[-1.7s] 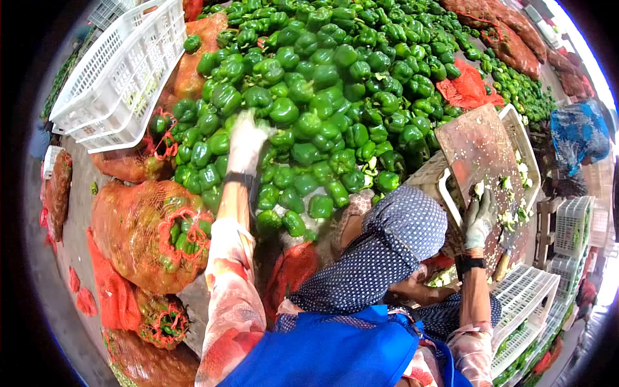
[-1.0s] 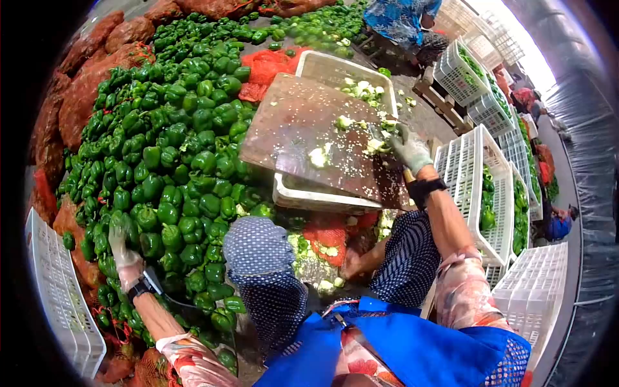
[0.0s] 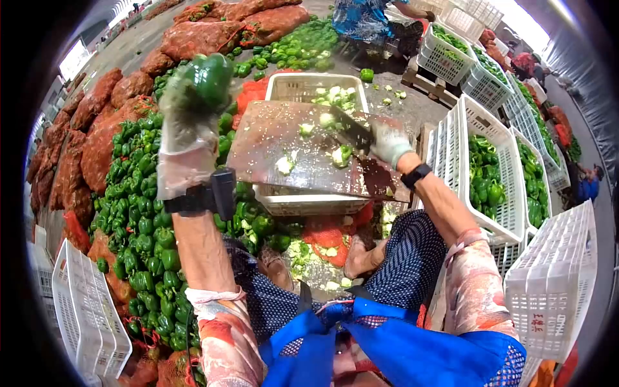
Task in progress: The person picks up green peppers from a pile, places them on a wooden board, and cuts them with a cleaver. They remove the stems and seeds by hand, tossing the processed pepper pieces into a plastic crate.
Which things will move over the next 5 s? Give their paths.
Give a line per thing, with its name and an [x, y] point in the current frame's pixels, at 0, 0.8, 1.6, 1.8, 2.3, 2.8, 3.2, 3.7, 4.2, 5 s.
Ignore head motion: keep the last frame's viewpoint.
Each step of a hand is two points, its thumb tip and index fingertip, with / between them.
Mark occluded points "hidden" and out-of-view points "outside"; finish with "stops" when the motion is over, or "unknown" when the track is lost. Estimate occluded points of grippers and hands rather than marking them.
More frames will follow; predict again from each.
steel cleaver: [352, 130] [321, 122] [292, 129] [285, 150] [286, 155] [290, 157] [311, 148] [310, 147] [308, 147] [286, 117]
green bell pepper: [207, 82] [259, 136] [275, 150] [271, 150] [269, 156] [330, 134] stops
green bell pepper: hidden hidden hidden hidden hidden hidden [168, 257] [166, 254] [232, 149] [266, 137]
left hand: [177, 91]/[192, 71] [245, 126]/[252, 120] [274, 145]/[271, 137] [273, 145]/[272, 139] [263, 154]/[260, 151] [183, 146]/[184, 149] [175, 259]/[161, 254] [170, 257]/[164, 248] [241, 163]/[231, 138] [260, 147]/[255, 129]
right hand: [373, 146]/[377, 132] [337, 137]/[339, 130] [309, 163]/[310, 149] [298, 175]/[303, 166] [297, 165]/[299, 153] [304, 165]/[306, 154] [320, 159]/[320, 154] [320, 160]/[318, 156] [316, 166]/[320, 155] [300, 141]/[304, 131]

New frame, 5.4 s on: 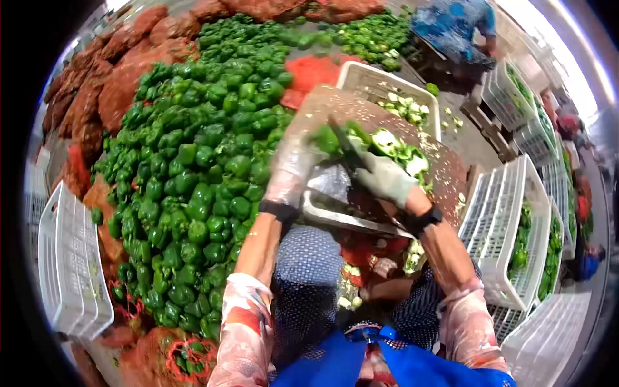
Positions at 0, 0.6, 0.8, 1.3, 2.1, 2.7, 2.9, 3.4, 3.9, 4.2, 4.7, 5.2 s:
steel cleaver: [346, 150] [363, 159] [372, 160] [374, 161] [362, 171] [371, 152] [348, 156] [356, 166] [354, 166] [361, 163] [380, 126] [328, 153]
green bell pepper: [329, 140] [374, 123] [374, 123] [374, 123] [374, 123] hidden hidden hidden hidden hidden hidden hidden
green bell pepper: hidden hidden hidden [195, 232] [335, 158] [324, 160] [338, 163] [371, 148] [371, 148] hidden hidden hidden
green bell pepper: hidden hidden hidden hidden hidden hidden hidden [213, 226] [219, 209] [303, 148] [328, 154] [322, 160]
left hand: [326, 148]/[327, 136] [217, 198]/[215, 192] [197, 222]/[192, 219] [204, 229]/[198, 228] [315, 164]/[320, 161] [317, 156]/[324, 155] [308, 152]/[311, 150] [219, 229]/[208, 221] [226, 213]/[222, 198] [312, 161]/[301, 132] [321, 175]/[312, 150] [317, 171]/[314, 167]
right hand: [361, 171]/[364, 158] [378, 186]/[380, 173] [385, 186]/[387, 175] [384, 189]/[389, 176] [386, 217]/[386, 190] [390, 196]/[391, 176] [380, 209]/[378, 188] [377, 204]/[377, 188] [373, 203]/[374, 187] [379, 207]/[378, 191] [382, 203]/[381, 174] [362, 206]/[359, 185]

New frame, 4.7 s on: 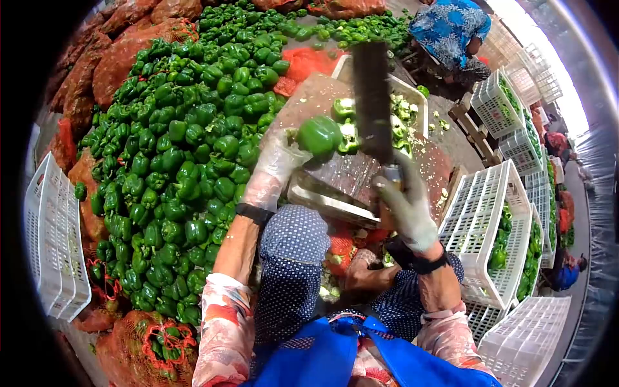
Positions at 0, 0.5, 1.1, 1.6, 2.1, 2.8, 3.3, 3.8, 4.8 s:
steel cleaver: [373, 108] [321, 132] [332, 158] [339, 155] [351, 149] [339, 168] [350, 172] [355, 166] [326, 161]
green bell pepper: [319, 135] [321, 138] [343, 119] stops
green bell pepper: hidden hidden [180, 191] [267, 158] [313, 153] [303, 164] [332, 167] [330, 163] hidden
left hand: [309, 156]/[303, 132] [306, 151]/[304, 148] [181, 191]/[179, 191] [251, 147]/[256, 143] [297, 139]/[298, 135] [288, 136]/[292, 130] [316, 154]/[312, 151] [306, 157]/[302, 151] [162, 233]/[149, 226]
right hand: [371, 180]/[371, 153] [351, 183]/[348, 164] [353, 191]/[354, 177] [360, 199]/[364, 180] [372, 210]/[372, 183] [361, 202]/[362, 189] [363, 207]/[362, 196] [370, 221]/[370, 200] [351, 191]/[350, 178]

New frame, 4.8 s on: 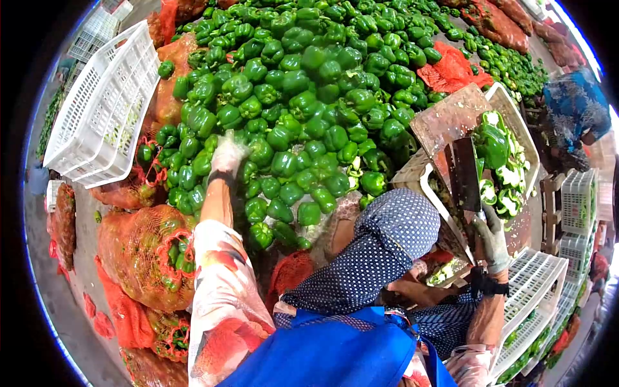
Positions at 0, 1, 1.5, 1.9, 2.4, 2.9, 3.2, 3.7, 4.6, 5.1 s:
steel cleaver: [466, 177] [469, 177] [467, 173] [467, 176] [473, 181] [494, 197] [495, 187] [517, 153] [456, 168] [454, 164]
green bell pepper: hidden hidden hidden [253, 98] [389, 98] [466, 157] [460, 148] [458, 147] [478, 146] [478, 146]
left hand: [248, 148]/[236, 134] [245, 141]/[245, 136] [239, 81]/[235, 81] [260, 100]/[260, 91] [392, 105]/[399, 95] [470, 140]/[472, 138] [454, 150]/[452, 130] [449, 150]/[443, 138] [295, 139]/[295, 133] [207, 122]/[201, 120]
right hand: [476, 217]/[475, 203] [474, 219]/[474, 205] [474, 216]/[476, 203] [473, 221]/[474, 206] [474, 224]/[477, 208] [486, 241]/[483, 224] [479, 230]/[479, 212] [492, 215]/[495, 195] [469, 208]/[468, 195] [467, 207]/[464, 194]

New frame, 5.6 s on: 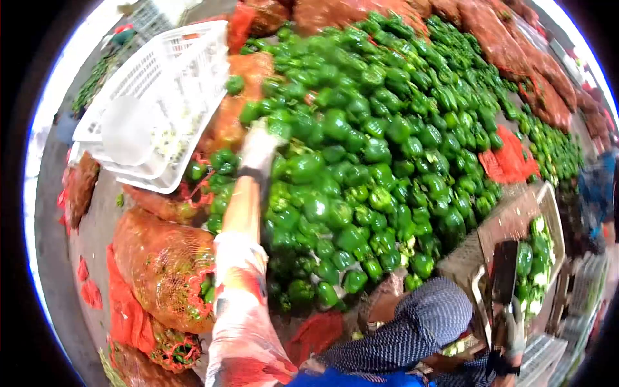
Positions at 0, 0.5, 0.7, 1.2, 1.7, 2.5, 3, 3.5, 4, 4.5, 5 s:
steel cleaver: [504, 274] [506, 275] [505, 276] [506, 278] [516, 282] [540, 278] [566, 302] [516, 299] [503, 298] [505, 307] [505, 308]
green bell pepper: hidden hidden [315, 148] [326, 152] [465, 190] [496, 237] [505, 246] [508, 251] [522, 270] stops
green bell pepper: hidden hidden hidden hidden hidden hidden hidden hidden hidden [327, 181] [392, 188]
left hand: [283, 133]/[273, 122] [300, 140]/[284, 134] [321, 154]/[303, 143] [332, 154]/[325, 148] [473, 208]/[474, 192] [507, 261]/[513, 235] [512, 275]/[519, 251] [516, 284]/[524, 266] [434, 249]/[428, 233] [338, 182]/[326, 168] [399, 189]/[387, 165]
right hand: [507, 311]/[508, 297] [504, 306]/[507, 292] [508, 311]/[510, 296] [507, 315]/[504, 302] [506, 318]/[509, 302] [523, 316]/[528, 298] [534, 347]/[544, 326] [506, 334]/[510, 318] [498, 332]/[501, 318] [500, 342]/[503, 330] [500, 340]/[501, 327]

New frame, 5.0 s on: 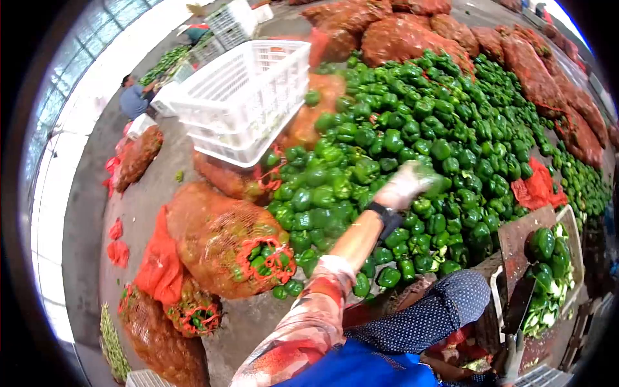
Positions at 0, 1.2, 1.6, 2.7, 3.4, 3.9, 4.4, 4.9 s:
steel cleaver: [519, 307] [534, 339] [548, 336] [526, 353] [538, 348] [523, 333] [530, 329] [533, 325]
green bell pepper: [428, 181] [527, 314] [521, 304] [535, 334] [536, 323] [540, 321] hidden hidden
green bell pepper: hidden hidden hidden hidden hidden hidden [366, 169] [381, 167]
left hand: [433, 181]/[427, 167] [528, 314]/[533, 303] [517, 300]/[520, 289] [529, 345]/[535, 324] [536, 323]/[542, 314] [439, 191]/[439, 169] [368, 178]/[362, 168] [387, 168]/[390, 161]
right hand: [512, 339]/[514, 328] [504, 368]/[515, 357] [513, 367]/[519, 355] [513, 375]/[516, 366] [518, 378]/[525, 367] [514, 364]/[519, 353] [520, 358]/[526, 350] [525, 353]/[527, 348]

